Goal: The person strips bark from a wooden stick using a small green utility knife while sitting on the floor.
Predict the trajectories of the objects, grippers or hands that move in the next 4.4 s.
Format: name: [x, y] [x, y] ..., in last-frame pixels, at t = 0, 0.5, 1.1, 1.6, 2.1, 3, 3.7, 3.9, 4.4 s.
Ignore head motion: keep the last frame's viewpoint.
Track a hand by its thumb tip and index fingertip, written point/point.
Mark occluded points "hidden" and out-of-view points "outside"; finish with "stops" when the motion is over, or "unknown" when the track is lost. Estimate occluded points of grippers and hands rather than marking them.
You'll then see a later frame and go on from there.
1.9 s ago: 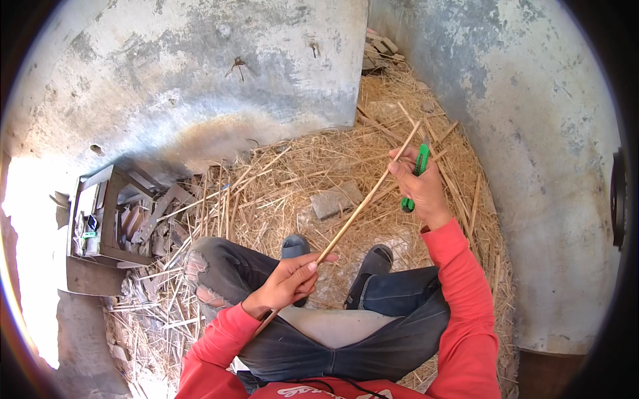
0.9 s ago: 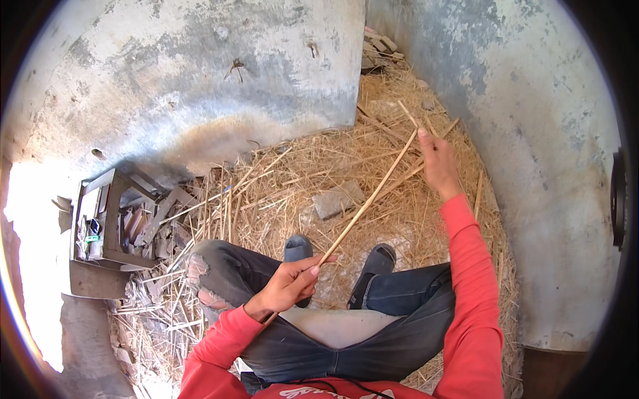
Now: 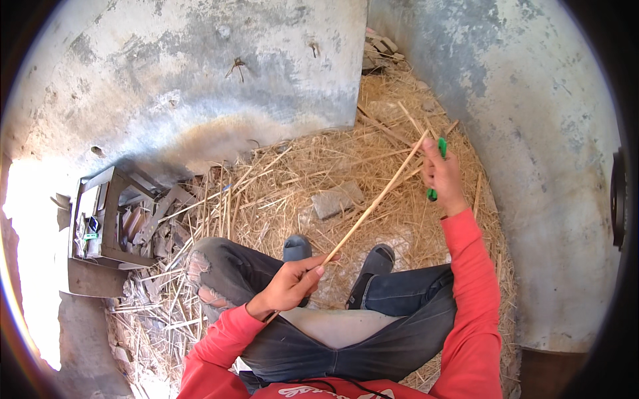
long thin wooden stick: [355, 227] [349, 217] [83, 187] [321, 208] [385, 221] [360, 170] [350, 161] [345, 167] [343, 181]
green utility knife: [437, 168] [400, 189] [345, 237] [390, 204] [450, 166] [348, 223] [350, 195] [357, 177] [381, 148]
right hand: [429, 139]/[416, 155] [374, 180]/[372, 183] [320, 254]/[317, 244] [382, 174]/[365, 178] [449, 142]/[432, 130] [345, 224]/[360, 223] [340, 202]/[357, 194] [351, 183]/[366, 181] [377, 150]/[389, 160]

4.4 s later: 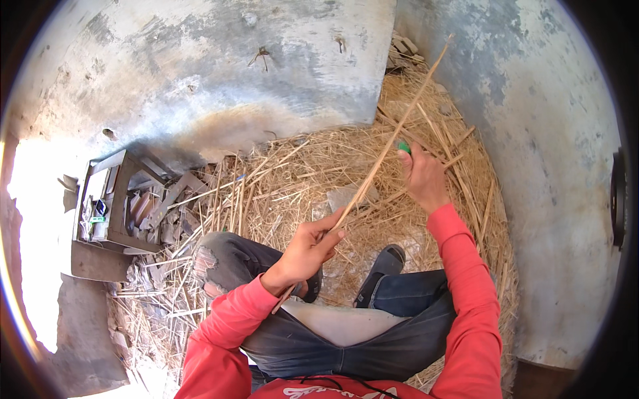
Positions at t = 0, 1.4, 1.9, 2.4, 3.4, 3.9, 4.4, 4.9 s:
long thin wooden stick: [367, 180] [372, 186] [367, 181] [367, 192] [364, 183] [362, 187] [266, 199] [268, 159]
green utility knife: [405, 150] [404, 158] [405, 155] [405, 153] [395, 160] [408, 169] [456, 237] [480, 281]
left hand: [344, 234]/[347, 211] [336, 246]/[341, 223] [333, 240]/[345, 226] [333, 246]/[346, 230] [325, 247]/[334, 228] [317, 247]/[334, 234] [185, 218]/[272, 201] [241, 151]/[282, 158]
right hand: [402, 151]/[411, 162] [387, 174]/[397, 179] [402, 149]/[393, 175] [405, 157]/[406, 171] [388, 164]/[390, 170] [410, 139]/[407, 167] [386, 195]/[405, 212] [471, 276]/[474, 275]

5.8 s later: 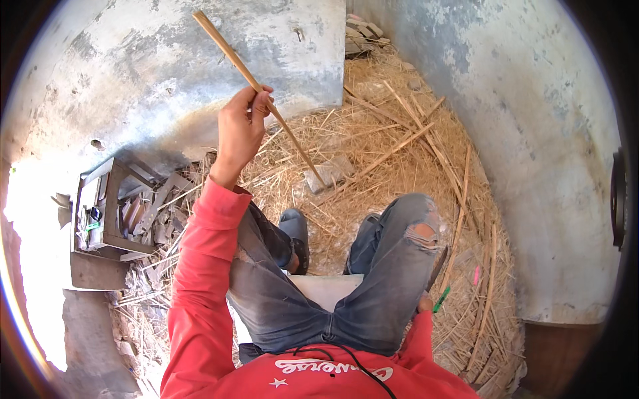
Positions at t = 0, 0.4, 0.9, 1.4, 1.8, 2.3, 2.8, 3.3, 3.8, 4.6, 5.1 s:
long thin wooden stick: [268, 104] [273, 82] [284, 74] [275, 74] [277, 76] [279, 71] [274, 69] [290, 65] [265, 69] [249, 71] [271, 70]
long machete: [436, 269] [513, 215] [379, 138] [324, 192] [341, 144] [323, 183] [345, 137] [333, 137] [328, 176] [346, 151] [362, 142]
left hand: [265, 94]/[268, 90] [271, 64]/[273, 64] [285, 73]/[286, 70] [277, 68]/[281, 69] [275, 62]/[276, 62] [280, 61]/[281, 68] [270, 53]/[277, 62] [287, 47]/[291, 55] [264, 51]/[270, 59] [247, 60]/[257, 70] [269, 52]/[276, 60]
right hand: [421, 289]/[418, 300] [495, 252]/[490, 249] [380, 197]/[374, 196] [331, 214]/[335, 222] [345, 178]/[343, 195] [327, 200]/[327, 218] [330, 184]/[323, 192] [334, 179]/[328, 194] [335, 194]/[334, 211] [346, 183]/[339, 199] [349, 193]/[337, 207]

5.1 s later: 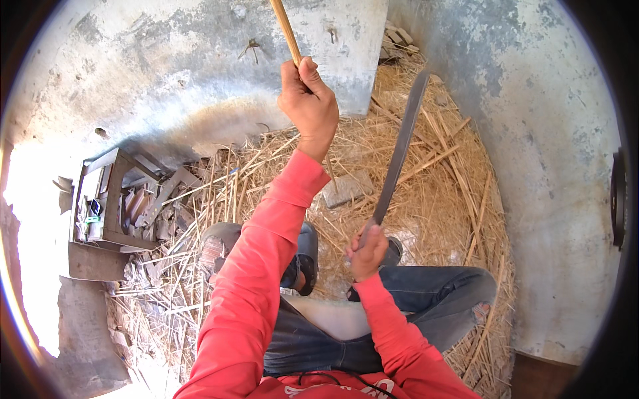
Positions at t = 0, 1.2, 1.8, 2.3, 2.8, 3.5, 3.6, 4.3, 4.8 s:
long thin wooden stick: [305, 82] [321, 72] [287, 72] [301, 72] [304, 70] [327, 67] [322, 65] [292, 69] [247, 111]
long machete: [394, 170] [350, 215] [380, 186] [365, 179] [384, 165] [371, 211] [347, 219] [355, 211] [488, 209]
left hand: [305, 59]/[311, 69] [329, 56]/[331, 71] [287, 56]/[300, 77] [307, 57]/[315, 77] [309, 54]/[315, 73] [330, 49]/[333, 68] [330, 49]/[333, 67] [302, 57]/[312, 77] [226, 90]/[244, 102]
right hand: [374, 226]/[358, 237] [350, 239]/[346, 255] [364, 227]/[350, 236] [356, 222]/[344, 233] [374, 206]/[358, 221] [361, 230]/[352, 241] [348, 235]/[340, 251] [359, 233]/[351, 248] [484, 244]/[490, 245]

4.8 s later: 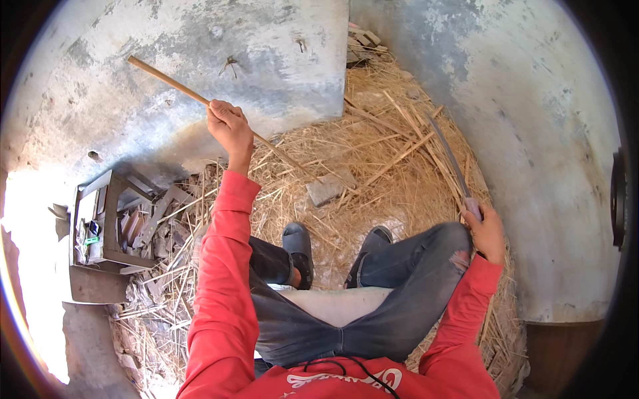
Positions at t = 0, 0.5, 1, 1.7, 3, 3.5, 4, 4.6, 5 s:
long thin wooden stick: [232, 118] [236, 202] [287, 308] [295, 332] [343, 120] [302, 111] [318, 117] [306, 121] [332, 127]
green utility knife: hidden [447, 304] [445, 304] [436, 304] [371, 69] [336, 110] [319, 102] [308, 161] [362, 97]
long machete: [457, 175] [422, 267] [412, 226] stops
left hand: [213, 101]/[229, 110] [228, 204]/[244, 195] [261, 327]/[269, 301] [307, 319]/[301, 295] [326, 185]/[331, 165] [299, 173]/[299, 153] [300, 179]/[302, 163] [292, 180]/[297, 168] [300, 201]/[312, 188]
right hand: [464, 213]/[471, 213] [421, 284]/[424, 286] [435, 312]/[444, 312] [429, 312]/[430, 312] [343, 92]/[352, 99] [337, 130]/[335, 125] [324, 115]/[329, 124] [304, 176]/[331, 175] [362, 108]/[385, 134]

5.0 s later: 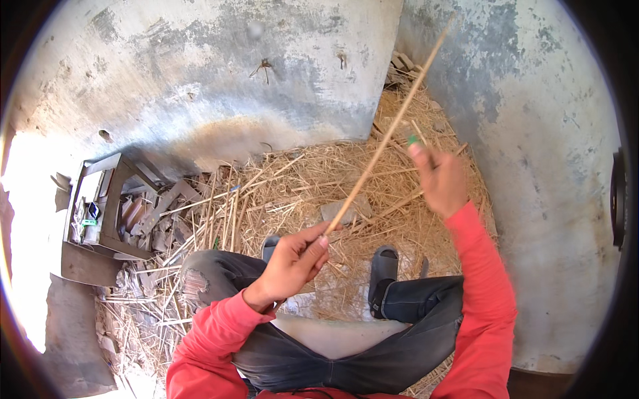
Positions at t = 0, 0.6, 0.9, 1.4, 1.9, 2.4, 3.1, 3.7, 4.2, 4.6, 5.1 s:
long thin wooden stick: [371, 166] [339, 166] [400, 212] [344, 170] [393, 210] [360, 176] [362, 194] [403, 226] [365, 179] [352, 180] [398, 233]
green utility knife: [414, 144] [354, 194] [477, 137] [343, 230] [350, 228] [356, 225] [379, 199] [377, 214] [375, 229] [346, 240] hidden
left hand: [324, 241]/[338, 227] [314, 223]/[328, 211] [323, 269]/[338, 256] [315, 234]/[325, 219] [329, 276]/[343, 262] [325, 249]/[332, 229] [323, 258]/[332, 238] [321, 291]/[338, 275] [325, 251]/[340, 235] [322, 243]/[336, 229] [323, 287]/[342, 274]
right hand: [409, 153]/[422, 181] [339, 201]/[368, 201] [461, 122]/[460, 145] [333, 235]/[351, 223] [473, 144]/[475, 159] [354, 225]/[370, 224] [375, 203]/[392, 207] [508, 179]/[507, 196] [369, 231]/[381, 229] [336, 251]/[360, 244] [478, 148]/[478, 167]

